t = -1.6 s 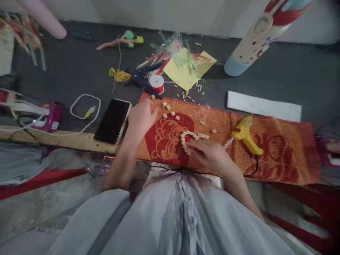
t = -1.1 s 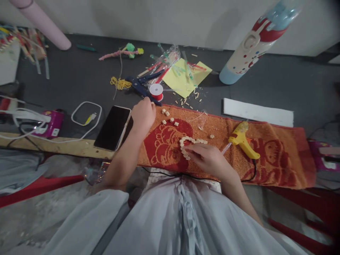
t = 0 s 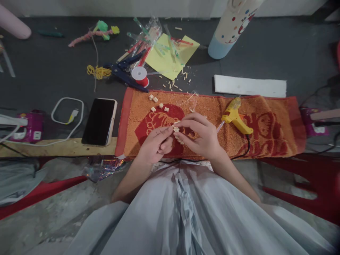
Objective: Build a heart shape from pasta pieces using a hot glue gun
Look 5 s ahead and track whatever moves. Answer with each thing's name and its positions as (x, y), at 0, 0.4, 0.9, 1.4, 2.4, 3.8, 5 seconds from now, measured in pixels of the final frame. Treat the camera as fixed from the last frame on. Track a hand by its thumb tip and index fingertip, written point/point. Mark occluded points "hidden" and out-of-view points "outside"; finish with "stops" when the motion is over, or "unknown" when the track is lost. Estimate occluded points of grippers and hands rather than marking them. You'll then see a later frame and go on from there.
small ridged pasta piece: (176, 130) (195, 140) (188, 144) stops
left hand: (177, 127)/(173, 138) (170, 138)/(173, 134) (178, 145)/(181, 137) (180, 144)/(182, 137) (180, 143)/(183, 137) (179, 147)/(180, 145) (178, 147)/(180, 145)
right hand: (176, 132)/(174, 127) (196, 142)/(194, 140) (188, 145)/(187, 145) (187, 144)/(184, 142) (186, 146)/(185, 143) stops

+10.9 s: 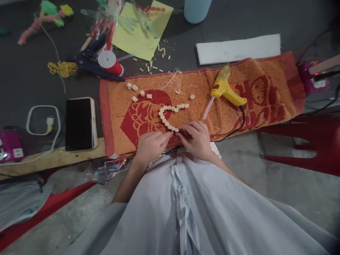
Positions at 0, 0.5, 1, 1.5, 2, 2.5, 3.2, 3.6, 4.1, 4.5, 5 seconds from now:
left hand: (170, 137)/(171, 134) (170, 136)/(172, 134) (170, 136)/(172, 134) (170, 136)/(172, 133) (170, 136)/(172, 134) (170, 136)/(172, 134) (170, 136)/(172, 134) (170, 136)/(172, 134) (170, 136)/(172, 134) (170, 136)/(171, 134) (171, 134)/(171, 125)

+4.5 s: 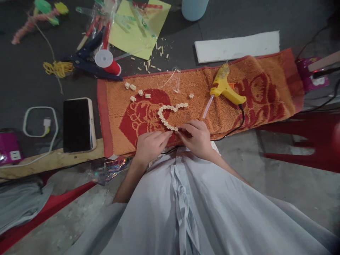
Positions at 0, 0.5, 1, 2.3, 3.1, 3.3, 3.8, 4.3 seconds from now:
left hand: (170, 136)/(171, 133) (171, 134)/(171, 125) (171, 131)/(173, 126) stops

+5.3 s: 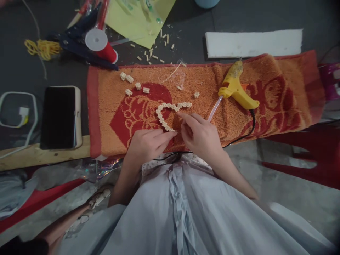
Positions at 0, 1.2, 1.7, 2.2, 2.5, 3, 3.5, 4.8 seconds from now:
yellow hot glue gun: (235, 86) (233, 85) (285, 49) (248, 89) (228, 110) (204, 119) (199, 117) (186, 117)
left hand: (168, 138)/(175, 134) (172, 135)/(174, 134) (172, 135)/(174, 134) (169, 136)/(174, 133) (168, 135)/(172, 130) (168, 133)/(170, 128) (169, 133)/(171, 126) (168, 132)/(165, 134)
right hand: (184, 126)/(176, 115) (228, 98)/(235, 86) (272, 73)/(270, 68) unknown

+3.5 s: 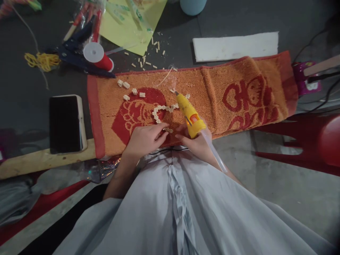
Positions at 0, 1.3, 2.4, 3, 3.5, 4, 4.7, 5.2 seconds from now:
yellow hot glue gun: (191, 117) (179, 118) (178, 119) (178, 119) (177, 119) (176, 119) (177, 119) (180, 118)
left hand: (166, 132)/(167, 126) (165, 132)/(162, 133) stops
right hand: (176, 134)/(179, 125) (173, 134)/(179, 118) (174, 134)/(178, 118) (174, 134)/(177, 119) (174, 134)/(177, 119) (174, 134)/(177, 119) (174, 134)/(177, 119) (175, 133)/(180, 118)

